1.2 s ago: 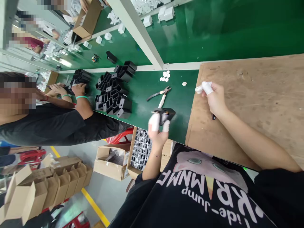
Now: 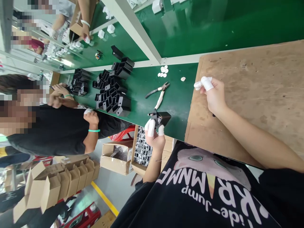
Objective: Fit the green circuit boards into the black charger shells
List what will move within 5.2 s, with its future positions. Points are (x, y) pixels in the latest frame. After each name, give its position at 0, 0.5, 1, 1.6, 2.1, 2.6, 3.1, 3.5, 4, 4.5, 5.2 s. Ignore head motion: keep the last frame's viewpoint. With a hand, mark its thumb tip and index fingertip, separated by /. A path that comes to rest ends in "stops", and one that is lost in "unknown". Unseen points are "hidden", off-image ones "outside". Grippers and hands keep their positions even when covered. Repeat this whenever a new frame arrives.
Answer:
black charger shell with plug cap: (162, 118) (166, 117) (172, 114) (166, 118) (179, 121) (177, 122) (175, 115) (178, 115) (172, 110) (231, 9) outside
left hand: (165, 126)/(160, 119) (164, 121)/(158, 116) (161, 116)/(168, 106) (181, 127)/(164, 104) (192, 131)/(169, 105) (191, 132)/(163, 104) (185, 120)/(160, 106) (186, 119)/(161, 107) (184, 113)/(154, 101) (184, 119)/(175, 104) (211, 86)/(212, 68)
right hand: (202, 74)/(197, 86) (196, 80)/(192, 91) (174, 129)/(165, 101) (176, 130)/(168, 110) (181, 123)/(177, 110) (174, 115)/(176, 107) (172, 114)/(170, 115) (171, 115)/(170, 115) (172, 121)/(170, 113) (225, 29)/(233, 20) outside

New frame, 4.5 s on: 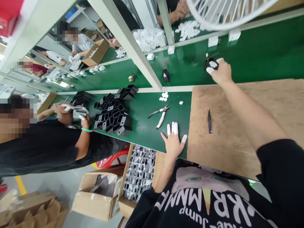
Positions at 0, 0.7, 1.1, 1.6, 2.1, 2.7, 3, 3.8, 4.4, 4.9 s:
black charger shell with plug cap: (210, 65) (246, 66) stops
black tweezers: (210, 121) (210, 121) (210, 121) (210, 121) (216, 92) (214, 92) (214, 93) (212, 92) (217, 84) (208, 91)
left hand: (184, 136)/(175, 123) (204, 108)/(203, 95) (192, 103)/(194, 98) (190, 104)/(192, 98) (189, 104)/(191, 95) (191, 104)/(191, 95) (192, 105)/(194, 98) (194, 105)/(198, 102) stops
right hand: (208, 72)/(212, 68) (263, 97)/(264, 86) (270, 107)/(261, 100) (220, 124)/(206, 119) (215, 95)/(215, 89) (212, 95)/(214, 89) (213, 96)/(215, 90) (212, 94)/(212, 88) (212, 88)/(211, 83) (207, 94)/(206, 90)

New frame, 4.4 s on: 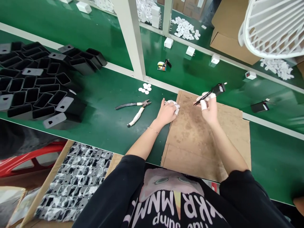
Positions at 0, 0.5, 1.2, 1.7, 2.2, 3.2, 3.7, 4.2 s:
black tweezers: (203, 98) (193, 102) (198, 105) (197, 112) (196, 120) stops
green circuit board with black plug cap: (163, 65) (163, 65) (163, 65) (163, 65) (192, 76) (221, 95) (230, 125) (248, 190)
black charger shell: (58, 120) (58, 120) (58, 120) (58, 120) (58, 120) (58, 120) (56, 125) (117, 141)
left hand: (177, 110)/(180, 108) (177, 109)/(180, 108) (177, 111)/(180, 108) (177, 112)/(180, 109) (177, 111)/(179, 109) (177, 120)/(180, 111) (64, 123)/(24, 123) (92, 141)/(115, 126)
right hand: (199, 101)/(199, 95) (192, 104)/(191, 100) (197, 107)/(195, 103) (206, 114)/(203, 108) (191, 83)/(197, 80) (224, 86)/(214, 85) unknown

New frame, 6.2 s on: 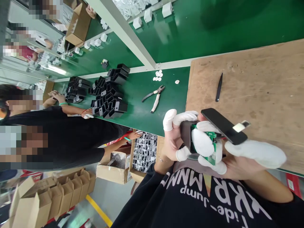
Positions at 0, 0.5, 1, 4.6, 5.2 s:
green circuit board with black plug cap: (205, 141) (202, 137) (199, 134) hidden (205, 130)
black charger shell: hidden (188, 132) (188, 130) hidden (197, 128)
right hand: (221, 147)/(208, 146) (201, 150)/(211, 160) (199, 145)/(202, 151) unknown

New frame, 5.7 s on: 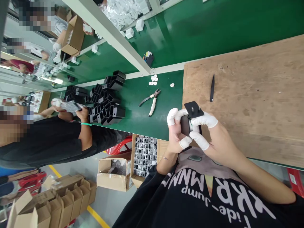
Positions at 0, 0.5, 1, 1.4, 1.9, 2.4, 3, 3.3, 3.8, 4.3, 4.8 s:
green circuit board with black plug cap: (191, 124) (182, 132) (181, 133) (173, 124) (173, 124) (162, 127) (159, 129) (162, 130) (162, 116) (152, 120) (159, 122)
black charger shell: (186, 125) (181, 131) (180, 133) (173, 125) (172, 124) (163, 126) (161, 127) (163, 130) (162, 116) (154, 119) (160, 122)
green circuit board with black plug cap: (149, 58) (149, 58) (149, 58) (149, 58) (149, 58) (149, 58) (149, 58) (193, 37) (175, 82) (181, 103) (186, 100)
left hand: (193, 139)/(176, 108) (173, 140)/(173, 110) (177, 144)/(173, 115) (176, 134)/(170, 115) (178, 128)/(174, 117) (165, 131)/(159, 123) (165, 131)/(160, 125) (164, 132)/(160, 127) (157, 118)/(160, 109) (159, 122)/(152, 119) (162, 128)/(157, 125)
right hand: (192, 132)/(193, 127) (195, 126)/(192, 103) (196, 123)/(186, 118) (179, 132)/(173, 125) (181, 132)/(172, 125) (209, 116)/(200, 109) (213, 67)/(210, 62) (198, 51)/(210, 34) (193, 90)/(192, 79) (198, 111)/(191, 103) (194, 125)/(185, 116)

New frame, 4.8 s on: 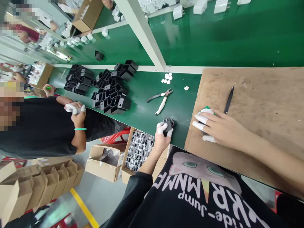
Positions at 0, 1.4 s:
green circuit board with black plug cap: (167, 125) (180, 126)
black charger shell: (168, 125) (184, 126)
green circuit board with black plug cap: (207, 112) (215, 119)
left hand: (169, 132)/(164, 128) (183, 135)/(178, 114)
right hand: (203, 136)/(196, 125) (185, 139)/(186, 114)

